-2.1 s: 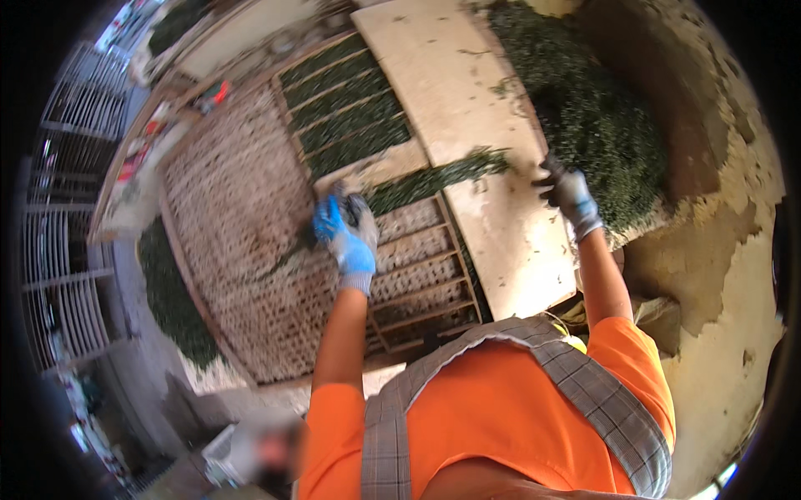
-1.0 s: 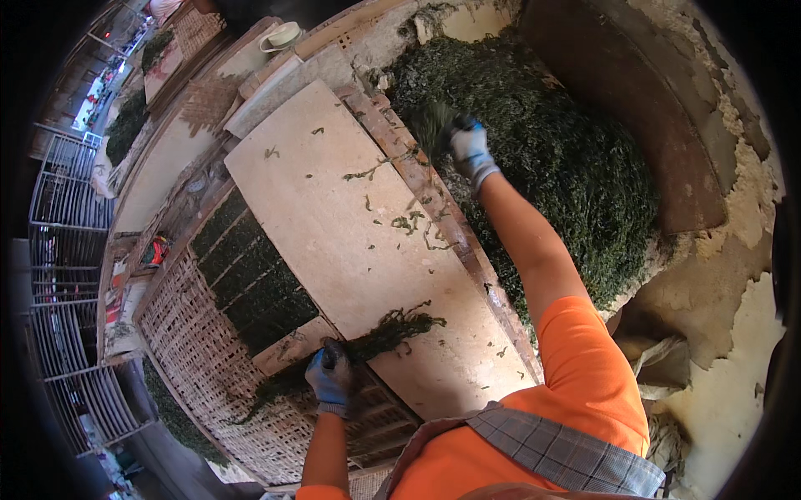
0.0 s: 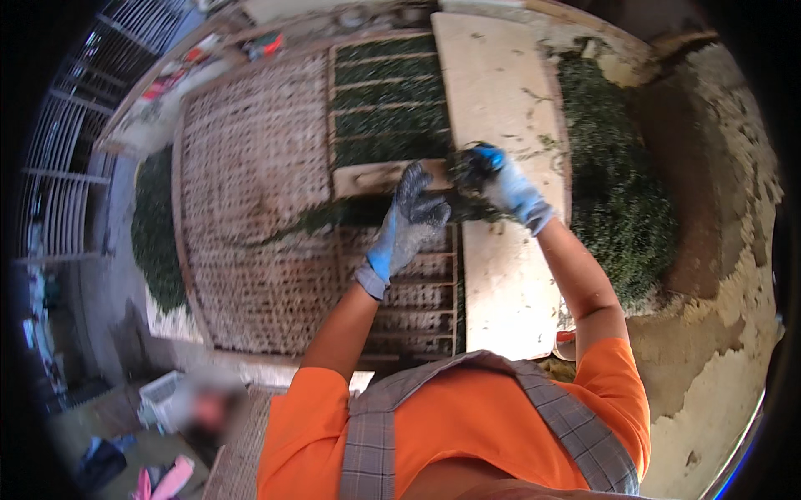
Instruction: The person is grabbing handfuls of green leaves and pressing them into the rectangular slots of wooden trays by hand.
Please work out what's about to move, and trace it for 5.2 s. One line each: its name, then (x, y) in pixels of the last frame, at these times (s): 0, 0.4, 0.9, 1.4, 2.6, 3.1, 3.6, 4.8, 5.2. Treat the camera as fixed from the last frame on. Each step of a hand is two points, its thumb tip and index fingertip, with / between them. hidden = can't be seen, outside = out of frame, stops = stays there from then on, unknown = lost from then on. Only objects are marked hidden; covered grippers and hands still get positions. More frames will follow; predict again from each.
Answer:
long bunch of green leaves: (373, 210) (368, 214) (388, 207) (374, 211) (406, 205) (400, 206) (401, 209) (396, 176) (396, 176)
small handful of green leaves: (467, 169) (379, 203) hidden hidden hidden hidden hidden hidden hidden
left hand: (417, 196)/(419, 174) (356, 230)/(352, 198) (350, 217)/(336, 190) (456, 231)/(462, 187) (400, 234)/(384, 226) (395, 238)/(379, 212) (383, 194)/(385, 181) (500, 248)/(503, 227) (505, 245)/(505, 223)
right hand: (463, 173)/(453, 158) (399, 225)/(385, 199) (447, 205)/(449, 178) (413, 228)/(425, 204) (341, 219)/(348, 197) (448, 201)/(447, 184) (434, 223)/(418, 197) (621, 226)/(636, 203) (682, 216)/(680, 208)

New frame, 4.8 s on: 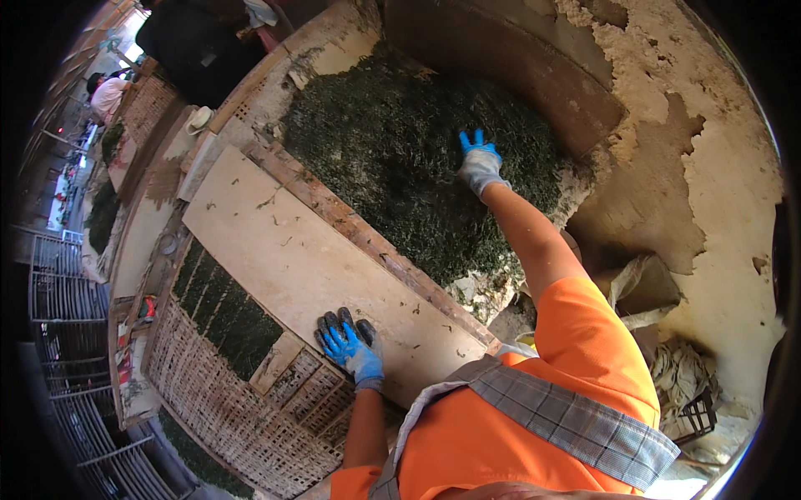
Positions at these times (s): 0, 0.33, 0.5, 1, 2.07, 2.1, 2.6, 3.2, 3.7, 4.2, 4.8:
long bunch of green leaves: hidden (478, 117) (477, 32) (473, 129) (295, 14) (277, 41) (355, 338) (306, 360) (303, 372) (303, 374) (300, 378)
small handful of green leaves: hidden hidden hidden hidden hidden hidden hidden hidden hidden (326, 151) (380, 155)
left hand: (358, 324)/(343, 310) (360, 317)/(342, 305) (353, 288)/(335, 277) (472, 169)/(486, 146) unknown
right hand: (465, 172)/(459, 136) (476, 112)/(472, 104) (464, 6)/outside (454, 56)/(448, 30) (461, 274)/(465, 266) (457, 264)/(464, 256) (353, 295)/(343, 300) (339, 309)/(346, 299) (352, 193)/(355, 190) (327, 167)/(326, 159) (377, 169)/(374, 164)

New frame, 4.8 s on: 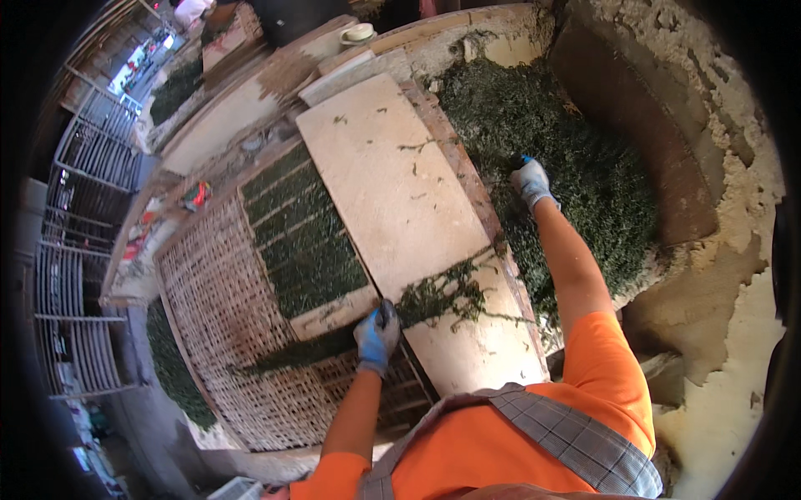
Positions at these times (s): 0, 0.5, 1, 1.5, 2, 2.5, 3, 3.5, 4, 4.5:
long bunch of green leaves: (350, 339) (338, 341) (343, 335) (336, 342) (343, 337) (363, 327) (337, 340) (323, 348) (314, 350) (353, 330)
small handful of green leaves: (519, 162) (332, 331) hidden hidden hidden hidden hidden hidden hidden hidden
left hand: (386, 304)/(389, 314) (334, 340)/(326, 321) (321, 338)/(323, 331) (323, 364)/(319, 346) (421, 328)/(405, 281) (358, 333)/(350, 314) (307, 349)/(299, 331) (363, 350)/(357, 323) (342, 385)/(331, 370) (371, 331)/(362, 323)
right hand: (512, 174)/(509, 168) (363, 342)/(340, 333) (383, 312)/(379, 303) (376, 362)/(359, 338) (378, 336)/(381, 317) (377, 347)/(378, 326) (379, 357)/(370, 334) (385, 321)/(374, 311) (333, 330)/(321, 327) (325, 356)/(316, 342)

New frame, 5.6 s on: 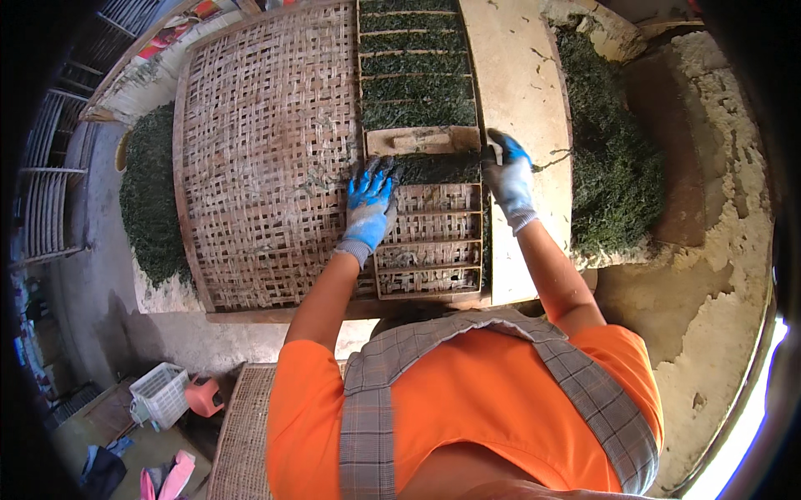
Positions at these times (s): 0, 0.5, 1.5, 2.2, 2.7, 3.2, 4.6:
wooden press block with handle: (422, 140) (415, 141) (425, 171) stops
long bunch of green leaves: (432, 167) (411, 171) (426, 141) stops
long bunch of green leaves: hidden hidden hidden (632, 164) (701, 129) (617, 192) (405, 195)
left hand: (392, 197)/(400, 165) (432, 201)/(438, 173) (529, 188)/(526, 164) (527, 189)/(524, 167) (637, 147)/(639, 135) (622, 153)/(626, 162) (331, 198)/(335, 200)
right hand: (479, 153)/(485, 135) (448, 148)/(437, 127) (567, 179)/(564, 173) (633, 176)/(632, 161) (738, 130)/(734, 115) (620, 220)/(618, 199) (463, 170)/(460, 163)

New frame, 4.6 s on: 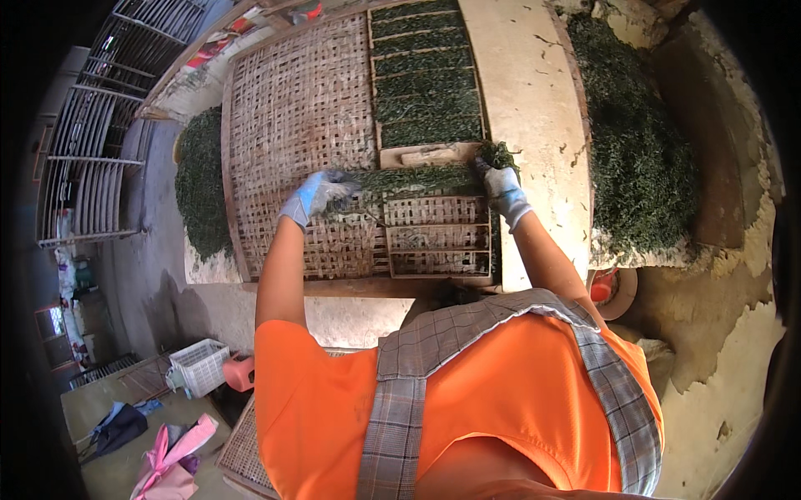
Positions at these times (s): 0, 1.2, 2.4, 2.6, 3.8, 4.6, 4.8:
long bunch of green leaves: (419, 181) (444, 187) (433, 192) (427, 188) (438, 184) (428, 183) (436, 177)
small handful of green leaves: hidden hidden (602, 57) (584, 50) (617, 90) (435, 192) hidden
left hand: (349, 184)/(355, 186) (468, 190)/(470, 197) (485, 199)/(479, 199) (482, 197)/(475, 200) (497, 169)/(487, 186) (410, 186)/(418, 176) (405, 188)/(404, 169)
right hand: (475, 158)/(475, 152) (586, 72)/(598, 77) (596, 58)/(597, 59) (579, 54)/(577, 49) (605, 98)/(597, 91) (443, 194)/(446, 179) (476, 175)/(476, 164)

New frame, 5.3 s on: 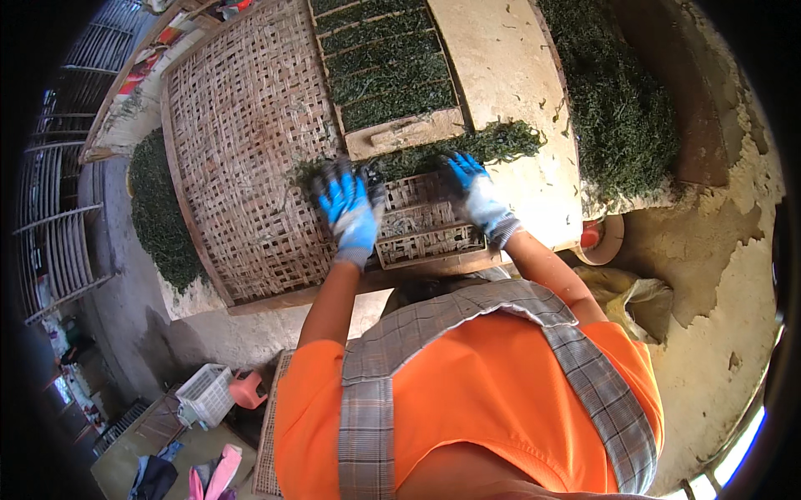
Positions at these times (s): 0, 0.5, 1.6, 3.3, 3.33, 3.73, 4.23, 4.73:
wooden press block with handle: (404, 132) (404, 132) (404, 132) (404, 132) (404, 132) (404, 132) (404, 132) (406, 171)
long bunch of green leaves: (416, 160) (413, 160) (395, 165) (412, 161) (412, 161) (401, 166) (410, 163) (408, 134)
left hand: (382, 196)/(367, 166) (392, 191)/(391, 164) (311, 192)/(320, 191) (417, 191)/(399, 172) (408, 184)/(393, 165) (322, 186)/(294, 181) (382, 184)/(368, 156) (378, 182)/(360, 165)
right hand: (449, 188)/(438, 162) (432, 192)/(438, 157) (420, 180)/(424, 170) (477, 140)/(470, 131) (470, 139)/(460, 129) (416, 151)/(417, 144) (440, 151)/(444, 140) (438, 163)/(421, 150)

